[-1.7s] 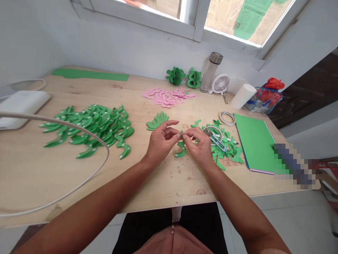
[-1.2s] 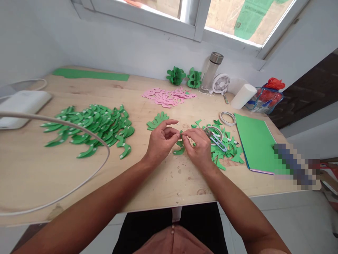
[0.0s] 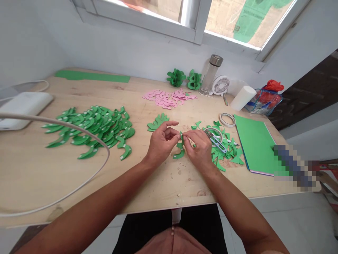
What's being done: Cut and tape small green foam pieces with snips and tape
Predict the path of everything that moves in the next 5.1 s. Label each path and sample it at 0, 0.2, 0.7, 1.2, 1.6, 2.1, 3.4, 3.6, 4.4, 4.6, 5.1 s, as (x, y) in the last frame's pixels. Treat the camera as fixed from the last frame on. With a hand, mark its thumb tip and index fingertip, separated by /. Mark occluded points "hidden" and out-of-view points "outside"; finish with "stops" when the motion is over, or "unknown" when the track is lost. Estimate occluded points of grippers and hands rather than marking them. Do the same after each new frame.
curved green foam cutout: (180, 147) (180, 147) (180, 146) (185, 145) (185, 144) (185, 142) (177, 146) stops
blue-handled snips: (219, 146) (219, 146) (219, 146) (219, 146) (219, 146) (219, 146) (215, 137) (214, 139) (237, 133) (238, 133) (240, 133)
left hand: (182, 136)/(178, 125) (182, 136)/(178, 125) (182, 137)/(180, 125) (187, 139)/(187, 136) (187, 140)/(185, 143) (189, 145)/(188, 130) (173, 138)/(175, 135) (175, 138)/(178, 135) (199, 146)/(201, 146) (210, 146)/(210, 148) (216, 145)/(215, 146)
right hand: (185, 137)/(181, 138) (186, 137)/(181, 137) (185, 137)/(183, 137) (190, 132)/(191, 135) (189, 132)/(187, 135) (189, 132)/(189, 137) (213, 138)/(212, 136) (211, 142)/(211, 138) (238, 129)/(234, 127) (239, 129)/(236, 127) (242, 130)/(238, 128)

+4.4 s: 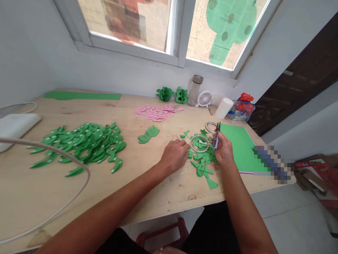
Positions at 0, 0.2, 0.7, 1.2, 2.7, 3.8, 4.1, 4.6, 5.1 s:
blue-handled snips: (217, 137) (217, 137) (219, 137) (215, 136) (211, 136) (205, 135) stops
thin white tape roll: (200, 144) (200, 144) (199, 143) (202, 136) (202, 137) (193, 139) (192, 139) stops
left hand: (187, 153)/(189, 152) (197, 152)/(197, 153) (202, 150)/(202, 151) (199, 143)/(198, 145) (199, 142)/(198, 143) (197, 142)/(198, 136) (197, 141)/(198, 136) stops
right hand: (218, 133)/(216, 133) (219, 134)/(217, 132) (221, 134)/(219, 133) (216, 133)/(210, 135) (213, 134)/(206, 138) (206, 137)/(201, 140) (204, 138)/(201, 141) (204, 138)/(201, 139) (203, 139)/(199, 138)

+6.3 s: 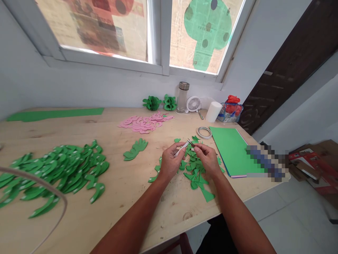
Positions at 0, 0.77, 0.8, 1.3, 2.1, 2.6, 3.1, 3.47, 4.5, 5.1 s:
blue-handled snips: (193, 145) (192, 146) (192, 146) (192, 146) (198, 143) (207, 140) (205, 140) (199, 145) (176, 166) (176, 168)
thin white tape roll: (182, 149) (183, 151) (183, 151) (183, 150) (184, 150) (195, 150) (191, 152) stops
left hand: (186, 149)/(187, 145) (188, 150)/(189, 147) (188, 151)/(189, 147) (188, 151)/(189, 146) (189, 151)/(189, 147) (197, 151)/(198, 150) (199, 158)/(202, 153) (183, 161)/(187, 161) (162, 163)/(166, 162) (162, 166)/(167, 165)
right hand: (194, 149)/(191, 147) (193, 149)/(190, 148) (193, 149)/(190, 148) (193, 149)/(190, 147) (196, 147)/(195, 143) (205, 143)/(204, 139) (203, 144)/(202, 140) (196, 148)/(195, 143) (175, 172)/(174, 164) (174, 173)/(173, 165)

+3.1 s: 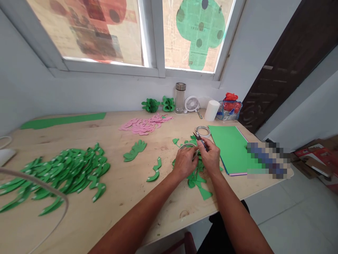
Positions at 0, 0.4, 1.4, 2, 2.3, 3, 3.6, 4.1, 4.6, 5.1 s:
blue-handled snips: (201, 139) (194, 144) (172, 166) (172, 168) (172, 167) (175, 161) (175, 160) (176, 159) stops
left hand: (196, 157)/(199, 152) (178, 160)/(183, 160) (157, 163)/(162, 162) (158, 166)/(163, 164) (159, 165)/(161, 166) (155, 165)/(157, 161) (153, 169)/(158, 155) (157, 167)/(155, 153) (151, 168)/(154, 153) (148, 168)/(153, 153)
right hand: (198, 143)/(198, 139) (191, 147)/(191, 142) (171, 171)/(170, 164) (170, 172)/(170, 164) (170, 172)/(170, 165) (173, 166)/(173, 159) (173, 165)/(174, 158) (174, 164)/(174, 158) stops

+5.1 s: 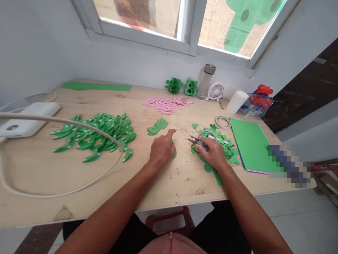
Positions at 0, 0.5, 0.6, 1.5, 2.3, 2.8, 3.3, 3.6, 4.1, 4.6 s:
curved green foam cutout: (174, 152) (176, 141) (177, 140) (178, 143) (184, 142) (183, 144) (180, 144) stops
blue-handled snips: (199, 143) (204, 134) (201, 132) (193, 133) stops
left hand: (169, 145)/(175, 133) (173, 139)/(172, 125) (174, 139)/(173, 124) (174, 136)/(168, 125) (181, 145)/(190, 137) (180, 144)/(189, 137) (182, 143)/(187, 139) stops
right hand: (196, 147)/(196, 141) (201, 137)/(199, 135) (194, 136)/(194, 137) (186, 137)/(188, 142) stops

